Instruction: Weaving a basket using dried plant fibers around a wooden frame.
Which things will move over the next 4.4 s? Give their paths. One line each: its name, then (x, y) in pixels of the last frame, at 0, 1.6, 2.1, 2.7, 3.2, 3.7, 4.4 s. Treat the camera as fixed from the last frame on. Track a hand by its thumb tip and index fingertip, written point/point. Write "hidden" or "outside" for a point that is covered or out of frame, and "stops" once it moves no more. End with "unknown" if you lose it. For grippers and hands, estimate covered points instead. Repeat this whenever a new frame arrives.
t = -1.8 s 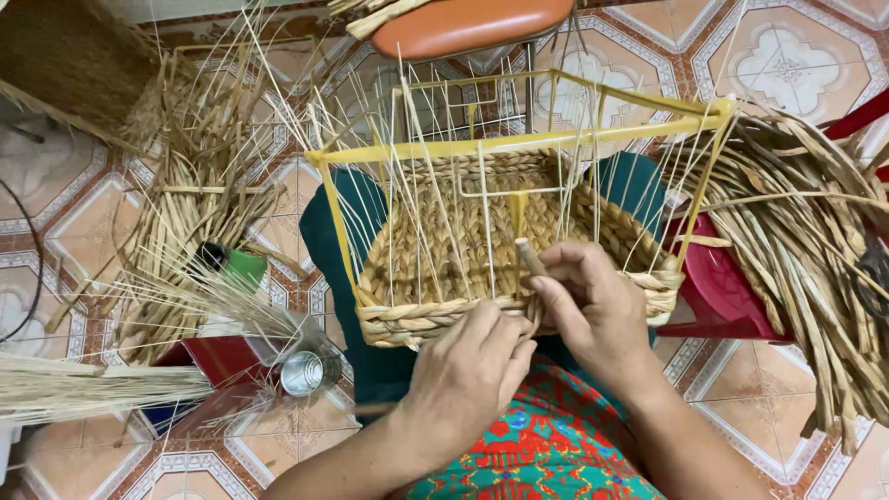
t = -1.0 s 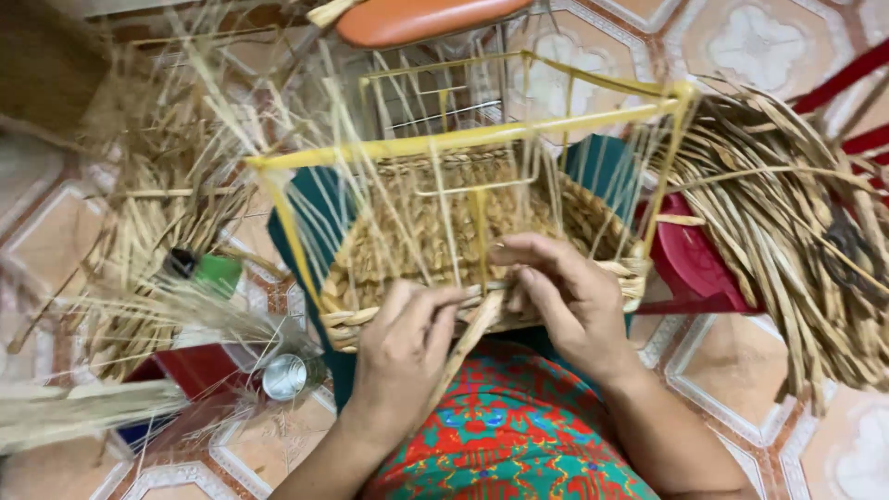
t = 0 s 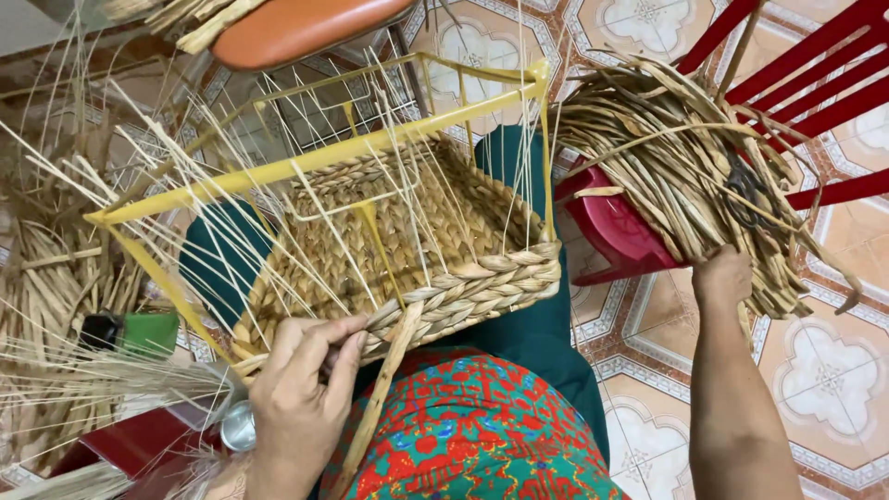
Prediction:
woven basket with yellow frame: (382, 229) (385, 235) (385, 235) (387, 229) (385, 237) (399, 227) (402, 230)
short dried fiber strand: (383, 375) hidden (406, 360) (397, 382) (419, 372) (425, 356) (425, 370)
long dried fiber strand: (736, 299) (435, 385) (218, 460) outside (262, 429) (283, 421) (421, 300)
left hand: (360, 338)/(355, 320) (361, 430)/(372, 348) unknown
right hand: (700, 257)/(713, 257) (519, 370)/(506, 358) (522, 385)/(500, 370) (425, 361)/(391, 330) (458, 311)/(449, 294) (437, 289)/(430, 269) (441, 284)/(433, 258)

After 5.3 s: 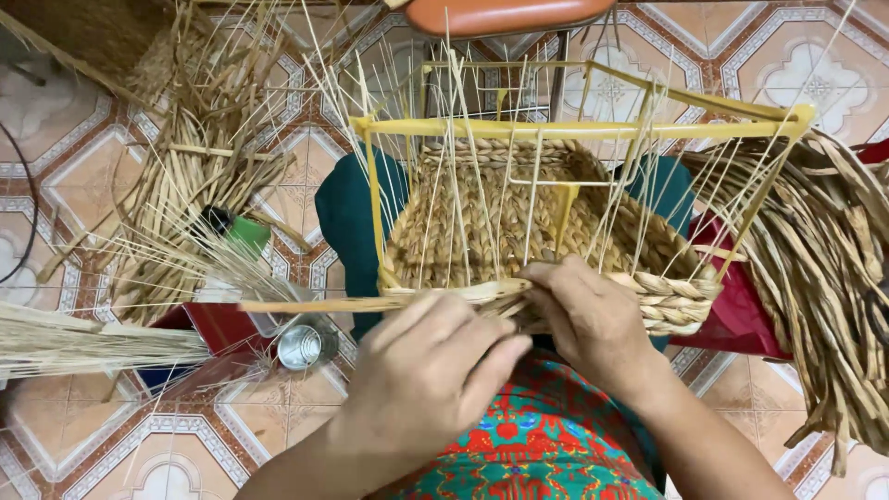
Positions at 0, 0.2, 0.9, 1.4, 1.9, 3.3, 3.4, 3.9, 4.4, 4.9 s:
short dried fiber strand: (389, 303) (424, 237) (322, 328) (354, 323) (308, 330) (459, 284) (453, 287) (445, 269) (443, 266) (436, 282)
long dried fiber strand: hidden hidden (477, 343) (380, 371) (292, 347) (459, 322) (472, 316) (462, 304) (459, 300) (435, 294)
left hand: (515, 337)/(497, 301) (512, 285)/(520, 227) (467, 294)/(459, 279) (514, 313)/(508, 304) (474, 320)/(453, 293) (438, 295)/(428, 283) (462, 323)/(443, 295) (469, 330)/(447, 307) (454, 319)/(441, 303) (411, 323)/(401, 291)
right hand: (531, 294)/(529, 274) (538, 292)/(541, 273) (521, 301)/(521, 281) (532, 276)/(532, 265) (493, 304)/(491, 271) (500, 271)/(500, 262) (505, 279)/(504, 264) (520, 244)/(534, 228) (537, 227)/(542, 225) (469, 298)/(467, 264)

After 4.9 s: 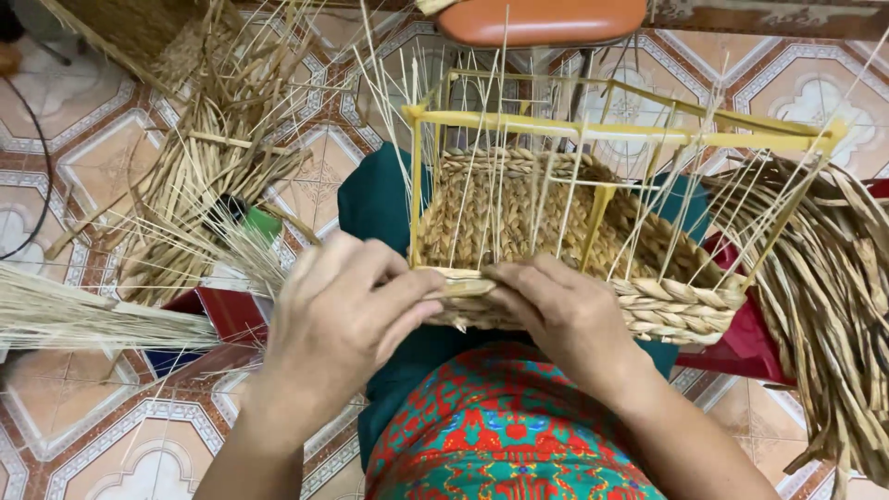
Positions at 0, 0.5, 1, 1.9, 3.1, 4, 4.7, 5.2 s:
short dried fiber strand: (458, 278) (485, 235) (352, 262) (398, 288) (448, 278) (456, 205) (394, 276) (389, 290)
long dried fiber strand: (465, 289) (467, 306) (468, 322) (249, 218) (284, 385) (397, 372) (432, 321) (297, 243)
left hand: (443, 316)/(436, 283) (512, 274)/(505, 269) (453, 279)/(447, 264) (472, 348)/(457, 317) (453, 356)/(448, 283) (453, 293)/(463, 280) (450, 337)/(409, 285) (386, 353)/(356, 323)
right hand: (496, 295)/(497, 262) (530, 275)/(533, 255) (505, 283)/(503, 265) (486, 284)/(491, 265) (508, 259)/(510, 247) (482, 258)/(482, 243) (465, 261)/(461, 238) (434, 285)/(433, 264)

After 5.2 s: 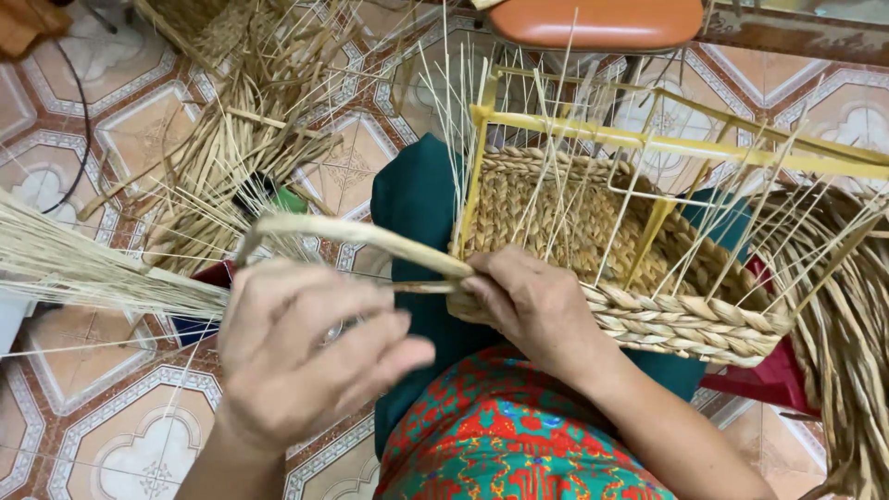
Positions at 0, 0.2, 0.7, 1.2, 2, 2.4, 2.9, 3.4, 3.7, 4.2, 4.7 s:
woven basket with yellow frame: (628, 239) (627, 236) (628, 250) (624, 238) (626, 247) (622, 246) (641, 251) (592, 219) (543, 237) (566, 221) (569, 222)
short dried fiber strand: (424, 287) (456, 290) (427, 329) (430, 299) (429, 308) (405, 286) (457, 254) (750, 341) (691, 304) (674, 297) (713, 295)
long dried fiber strand: (340, 231) (395, 103) (454, 102) (473, 133) (353, 243) (340, 257) (456, 343) (572, 427) (624, 407) (655, 380) (685, 387)
left hand: (426, 349)/(402, 316) (441, 274)/(445, 244) (453, 229)/(483, 221) (390, 230)/(406, 231) (403, 290)/(400, 282) (439, 279)/(436, 264) (463, 261)/(461, 245) (345, 166)/(334, 149) (371, 210)/(376, 205) (487, 230)/(486, 212) (724, 289)/(724, 281)
right hand: (469, 288)/(471, 266) (482, 270)/(494, 233) (470, 276)/(468, 265) (736, 263)/(726, 248) (532, 285)/(522, 244) (492, 275)/(479, 222) (464, 274)/(487, 230) (837, 347)/(849, 308) (723, 314)/(729, 282) (711, 303)/(725, 283) (730, 299)/(728, 290)

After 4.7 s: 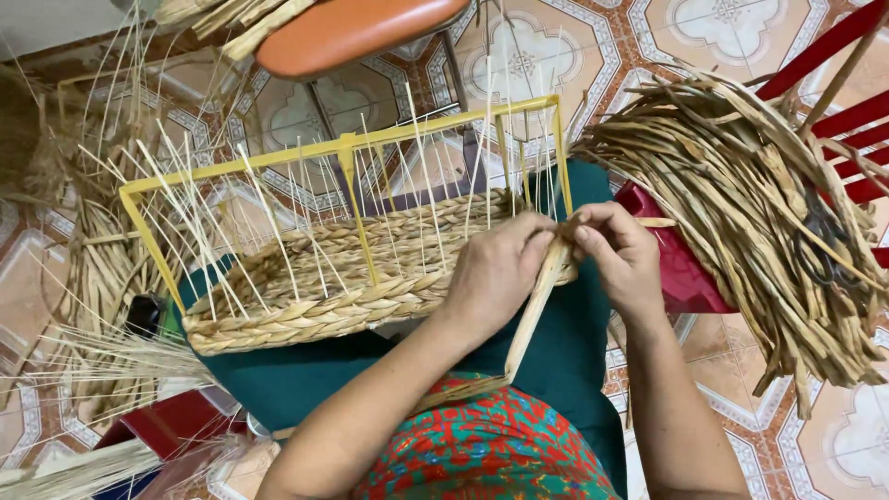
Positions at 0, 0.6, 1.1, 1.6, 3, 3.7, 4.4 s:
short dried fiber strand: (563, 233) (531, 251) hidden hidden hidden hidden hidden
long dried fiber strand: hidden hidden hidden (748, 296) (290, 399) (364, 384) (359, 367)
left hand: (548, 236)/(550, 225) (523, 256)/(509, 254) (358, 262)/(357, 248) (265, 282)/(257, 272) (79, 342)/(127, 334) (550, 268)/(561, 251) (553, 249)/(548, 237)
right hand: (579, 230)/(574, 222) (551, 247)/(554, 231) (674, 221)/(670, 214) (717, 251)/(732, 245) (630, 350)/(606, 344) (555, 229)/(563, 224) (581, 263)/(586, 254)

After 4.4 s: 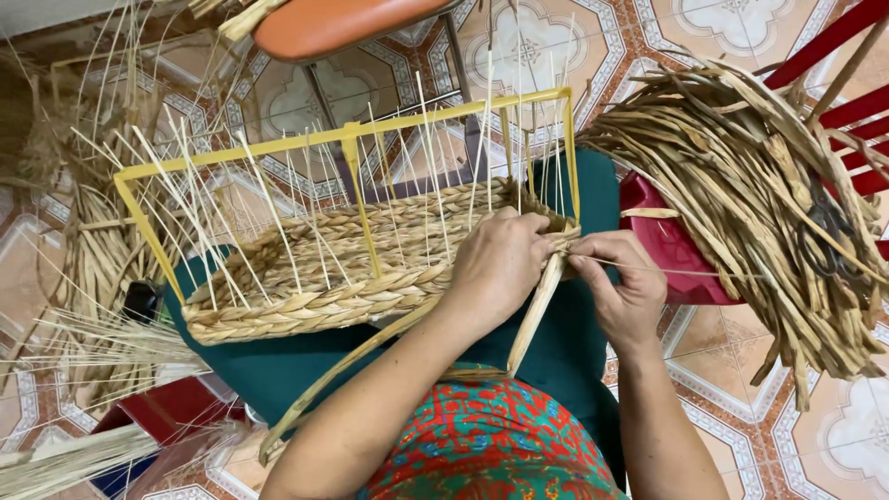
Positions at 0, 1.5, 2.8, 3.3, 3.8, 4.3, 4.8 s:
long dried fiber strand: (514, 367) (470, 314) (266, 352) (264, 317) (283, 309) (293, 345) (274, 362)
long dried fiber strand: (354, 358) (423, 340) (346, 362) (260, 314) (369, 240) (284, 291) (254, 332)
left hand: (550, 240)/(545, 228) (503, 241)/(520, 214) (513, 318)/(500, 247) (459, 273)/(444, 242) (500, 214)/(508, 213) (467, 288)/(445, 238) (482, 348)/(457, 255)
right hand: (579, 255)/(583, 246) (541, 241)/(537, 229) (524, 226)/(527, 217) (500, 252)/(501, 234) (525, 225)/(520, 222) (509, 240)/(494, 221) (522, 227)/(522, 213)

